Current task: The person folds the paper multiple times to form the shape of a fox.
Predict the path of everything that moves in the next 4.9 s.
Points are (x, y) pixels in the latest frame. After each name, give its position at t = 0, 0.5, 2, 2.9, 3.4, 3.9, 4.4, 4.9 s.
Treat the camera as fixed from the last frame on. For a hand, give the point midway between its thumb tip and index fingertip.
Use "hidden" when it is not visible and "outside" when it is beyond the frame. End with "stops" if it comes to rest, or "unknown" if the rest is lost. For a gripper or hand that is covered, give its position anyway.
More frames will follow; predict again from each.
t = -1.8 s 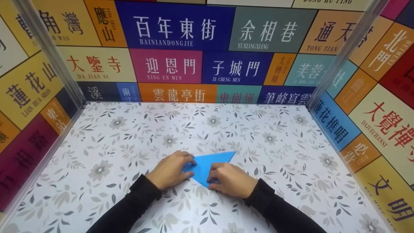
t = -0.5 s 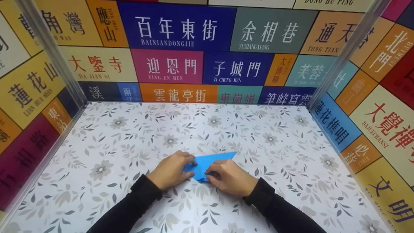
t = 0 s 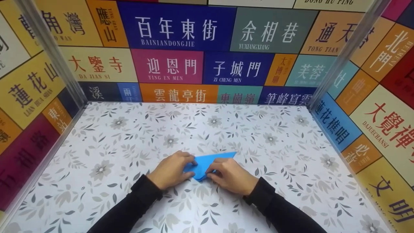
right hand: (211, 172) (210, 167) (209, 154) stops

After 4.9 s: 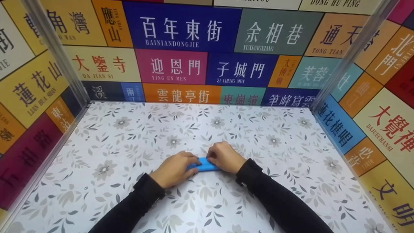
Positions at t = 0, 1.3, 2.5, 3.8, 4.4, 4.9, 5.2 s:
left hand: (203, 165) (208, 164) (207, 166) (202, 168) (194, 169) stops

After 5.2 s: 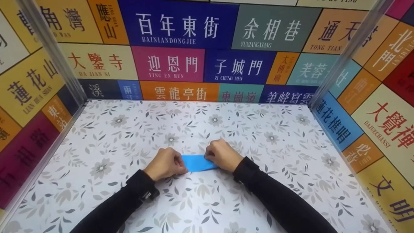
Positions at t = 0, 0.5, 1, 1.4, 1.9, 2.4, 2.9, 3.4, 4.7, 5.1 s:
left hand: (190, 167) (199, 161) (202, 163) stops
right hand: (209, 155) (210, 154) (210, 154) (210, 155) (210, 154) (211, 154) (207, 164) (207, 165) (212, 165) (213, 165)

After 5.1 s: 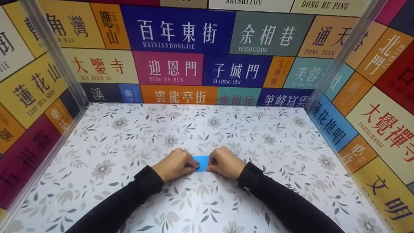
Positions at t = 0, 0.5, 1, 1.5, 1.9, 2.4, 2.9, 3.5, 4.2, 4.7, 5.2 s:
right hand: (212, 165) (215, 165) (222, 165) (227, 165) (227, 165) (228, 163) (228, 157) (230, 155) (231, 154) (233, 151) (236, 152)

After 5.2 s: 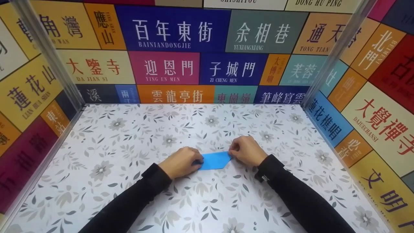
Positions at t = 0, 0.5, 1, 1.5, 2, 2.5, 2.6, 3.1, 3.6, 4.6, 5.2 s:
right hand: (234, 150) (234, 151) (231, 153) (228, 159) (224, 167) (219, 173) (219, 174) (215, 176) stops

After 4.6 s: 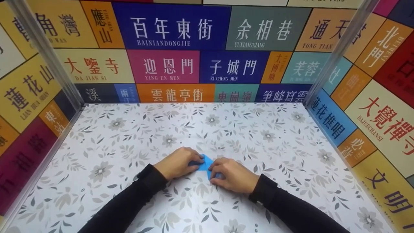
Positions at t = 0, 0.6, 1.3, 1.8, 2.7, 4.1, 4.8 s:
right hand: (215, 178) (214, 178) (214, 178) (215, 179) (214, 179) (212, 153) (215, 154)

